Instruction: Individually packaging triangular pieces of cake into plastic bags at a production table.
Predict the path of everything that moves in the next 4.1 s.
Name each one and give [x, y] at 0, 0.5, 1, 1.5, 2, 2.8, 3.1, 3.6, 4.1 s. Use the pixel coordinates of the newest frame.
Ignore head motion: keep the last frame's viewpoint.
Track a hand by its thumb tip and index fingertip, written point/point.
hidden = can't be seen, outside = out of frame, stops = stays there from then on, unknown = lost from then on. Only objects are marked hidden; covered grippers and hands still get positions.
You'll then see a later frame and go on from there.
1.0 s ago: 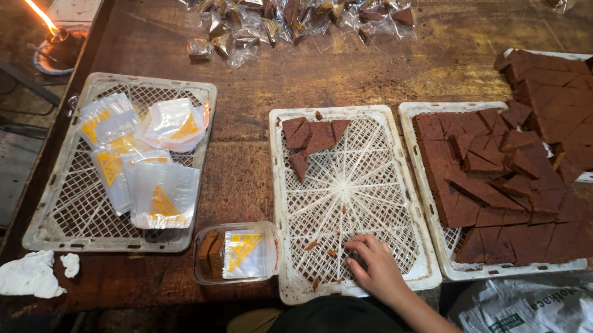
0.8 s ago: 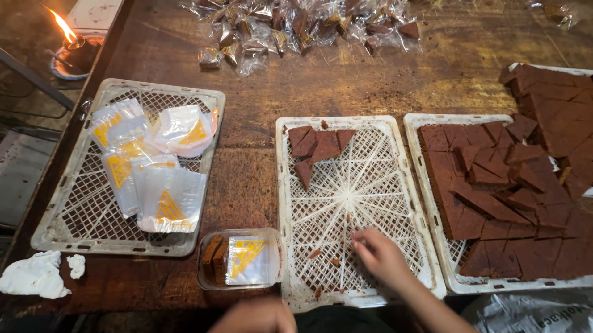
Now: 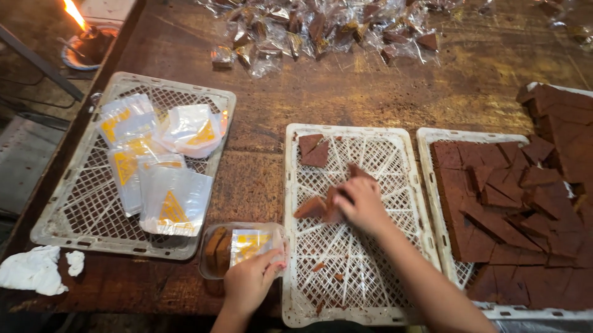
triangular brown cake piece: hidden [338, 235] [333, 245] [314, 276] hidden hidden hidden hidden hidden
triangular brown cake piece: hidden [352, 222] [351, 223] [351, 223] [357, 207] [306, 235] hidden hidden hidden
triangular brown cake piece: [310, 208] [311, 222] [311, 222] [311, 222] [311, 222] [311, 222] [311, 222] [315, 228] [311, 220]
triangular brown cake piece: [359, 174] [360, 187] stops
triangular brown cake piece: [334, 196] [346, 205] stops
clear plastic bag with yellow print: [254, 248] [257, 250] [257, 253] [305, 268] hidden hidden hidden hidden hidden
clear plastic bag with yellow print: hidden hidden hidden [254, 258] [257, 252] [295, 235] hidden hidden hidden
clear plastic bag with yellow print: hidden hidden hidden hidden hidden [254, 259] [256, 250] [273, 264] [298, 244]
left hand: [280, 264]/[279, 251] [270, 265]/[277, 256] [275, 273]/[275, 269] [298, 285]/[313, 254] [279, 269]/[275, 273] [317, 303]/[339, 271] [277, 265]/[269, 244] [281, 272]/[285, 265] [248, 242]/[240, 241]
right hand: [335, 196]/[333, 190] [351, 249]/[349, 228] [340, 260]/[345, 257] [317, 289]/[311, 272] [349, 241]/[317, 222] [319, 260]/[319, 221] [359, 219]/[374, 182] [315, 254]/[313, 218] [323, 233]/[315, 234]

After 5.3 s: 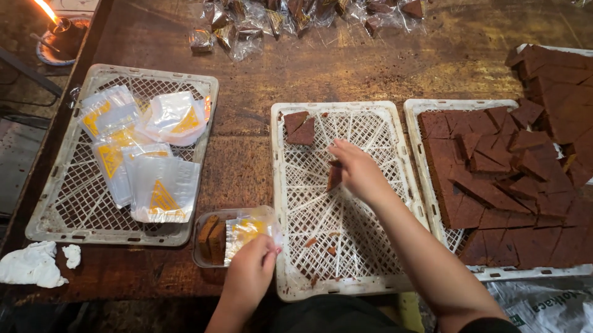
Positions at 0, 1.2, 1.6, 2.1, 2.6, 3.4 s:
triangular brown cake piece: [334, 179] [334, 179] [284, 222] hidden hidden hidden
triangular brown cake piece: [295, 121] [295, 121] [295, 121] [295, 121] [306, 143] [313, 237]
triangular brown cake piece: [302, 134] [302, 134] [302, 134] [302, 134] [297, 149] [305, 171]
clear plastic bag with yellow print: hidden [247, 236] [263, 236] hidden hidden hidden
clear plastic bag with yellow print: hidden hidden hidden [245, 237] [248, 235] [311, 243]
left hand: [273, 252]/[272, 257] [268, 251]/[270, 256] [264, 253]/[278, 229] [274, 250]/[273, 247] [270, 252]/[272, 244] [288, 262]/[301, 244]
right hand: [341, 170]/[325, 147] [337, 161]/[338, 140] [294, 228]/[277, 225] [304, 122]/[310, 83] [309, 158]/[307, 146] [317, 229]/[297, 228]

